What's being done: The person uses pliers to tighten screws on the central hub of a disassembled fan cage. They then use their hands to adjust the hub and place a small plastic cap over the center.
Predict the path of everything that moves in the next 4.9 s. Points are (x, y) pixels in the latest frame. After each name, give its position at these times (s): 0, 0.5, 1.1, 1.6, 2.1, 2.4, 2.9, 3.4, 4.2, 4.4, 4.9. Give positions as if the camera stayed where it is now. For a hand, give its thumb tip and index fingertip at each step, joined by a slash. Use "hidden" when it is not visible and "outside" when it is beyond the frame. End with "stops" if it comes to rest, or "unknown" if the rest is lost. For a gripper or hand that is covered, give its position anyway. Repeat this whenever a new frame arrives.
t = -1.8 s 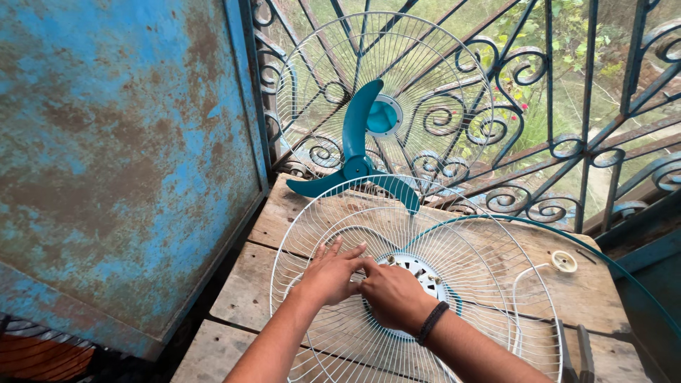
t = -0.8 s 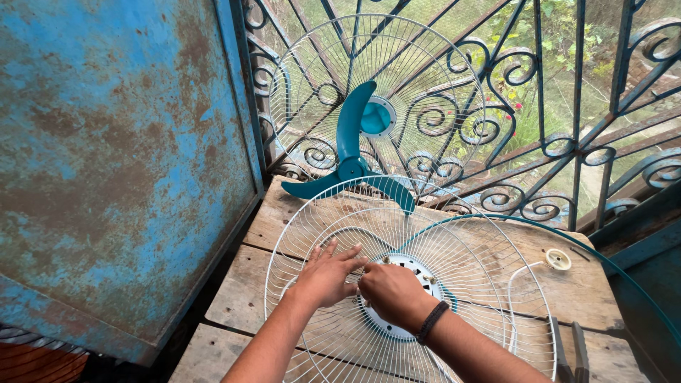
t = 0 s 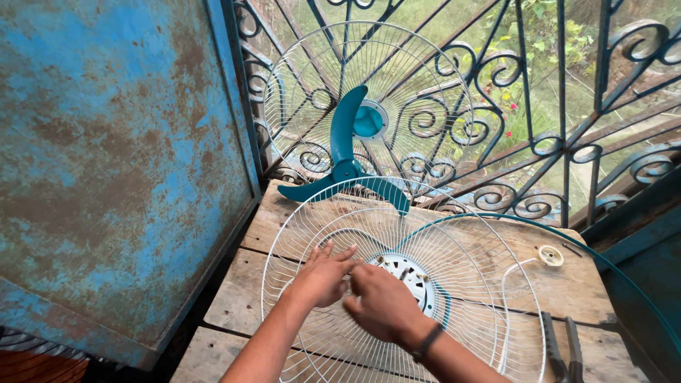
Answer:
left hand: (343, 286)/(363, 260) (403, 326)/(386, 254) (395, 320)/(390, 253) (398, 323)/(389, 255) (398, 323)/(389, 253) (399, 324)/(390, 254) (398, 323)/(389, 254) stops
right hand: (353, 297)/(363, 295) (440, 315)/(435, 313) (414, 330)/(412, 318) (408, 329)/(421, 330) (411, 331)/(418, 315) (411, 329)/(417, 323) (409, 328)/(417, 320) (409, 332)/(429, 329) (410, 335)/(417, 317) (408, 332)/(421, 331) (409, 329)/(418, 326)

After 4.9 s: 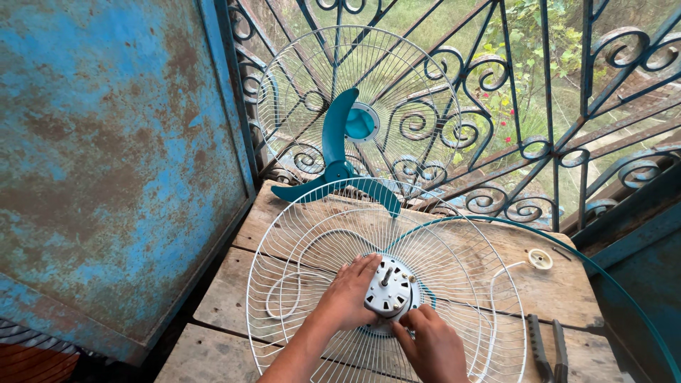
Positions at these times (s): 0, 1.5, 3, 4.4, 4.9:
left hand: (380, 322)/(377, 254) (382, 322)/(377, 254) (378, 328)/(368, 248) (370, 331)/(363, 255) (382, 325)/(364, 250)
right hand: (395, 328)/(405, 326) (395, 325)/(408, 326) (412, 282)/(421, 279) (414, 282)/(412, 274) (414, 280)/(413, 274)

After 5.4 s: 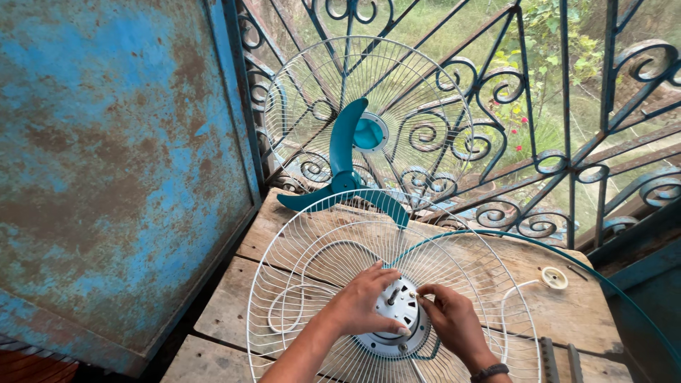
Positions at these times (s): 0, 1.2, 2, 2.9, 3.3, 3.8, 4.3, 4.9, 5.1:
right hand: (420, 301)/(421, 292) (420, 299)/(424, 297) (418, 299)/(424, 300) (418, 301)/(421, 297) (420, 301)/(418, 296) (416, 294)/(431, 300) (422, 299)/(429, 294) (424, 299)/(427, 294) (414, 293)/(435, 303)

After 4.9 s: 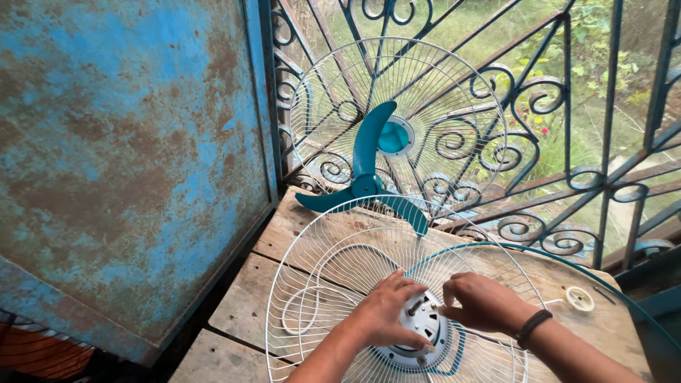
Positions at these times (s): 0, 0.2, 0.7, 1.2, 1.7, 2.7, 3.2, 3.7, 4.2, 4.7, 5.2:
white wire fan cage with motor hub: (413, 327) (413, 329) (411, 328) (412, 327) (412, 327) (411, 325) (410, 324) (406, 314) stops
small white plastic cap: (579, 299) (579, 299) (579, 299) (579, 299) (579, 299) (579, 299) (579, 299) (579, 299) (579, 299) (580, 317) (580, 334)
left hand: (423, 355)/(424, 288) (423, 356)/(425, 289) (423, 357)/(423, 288) (425, 356)/(424, 288) (425, 357)/(425, 288) (424, 355)/(424, 287) (425, 356)/(424, 288) (487, 304)/(477, 275) (619, 323)/(618, 328) (585, 305)/(575, 298) (570, 304)/(569, 298)
right hand: (445, 313)/(449, 307) (435, 305)/(455, 317) (441, 311)/(456, 312) (442, 306)/(451, 307) (436, 301)/(457, 313) (438, 304)/(447, 297) (446, 293)/(452, 305) (547, 331)/(529, 305) (629, 336)/(620, 316) (587, 306)/(582, 297) (584, 306)/(578, 298)

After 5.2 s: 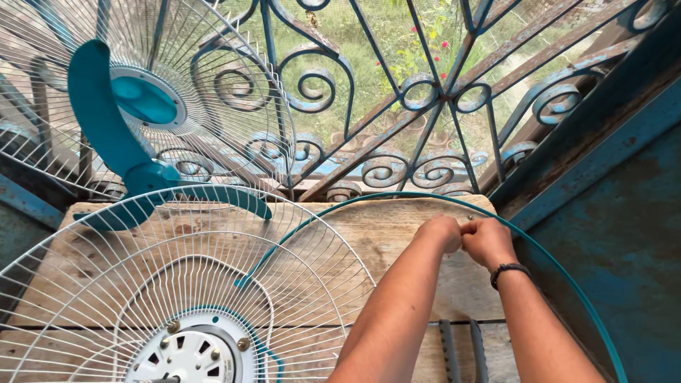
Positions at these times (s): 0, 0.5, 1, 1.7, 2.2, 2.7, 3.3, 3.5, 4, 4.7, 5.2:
white wire fan cage with motor hub: (191, 364) (191, 364) (191, 364) (204, 382) (238, 358) (247, 355) stops
small white plastic cap: (466, 275) (471, 294) (471, 294) (464, 294) stops
left hand: (454, 242)/(454, 234) (460, 278)/(469, 275) (465, 277)/(467, 275) (289, 234)/(291, 219) (125, 285)/(129, 273) (163, 322)/(164, 300) (167, 329)/(178, 305) (169, 334)/(181, 304) (165, 338)/(176, 305) stops
right hand: (465, 241)/(460, 233) (478, 281)/(473, 276) (480, 280)/(475, 277) (322, 280)/(315, 271) (209, 311)/(216, 303) (198, 327)/(214, 303) (195, 314)/(205, 305) (192, 315)/(190, 307) (200, 315)/(196, 306) (187, 307)/(204, 303) (196, 311)/(203, 302)

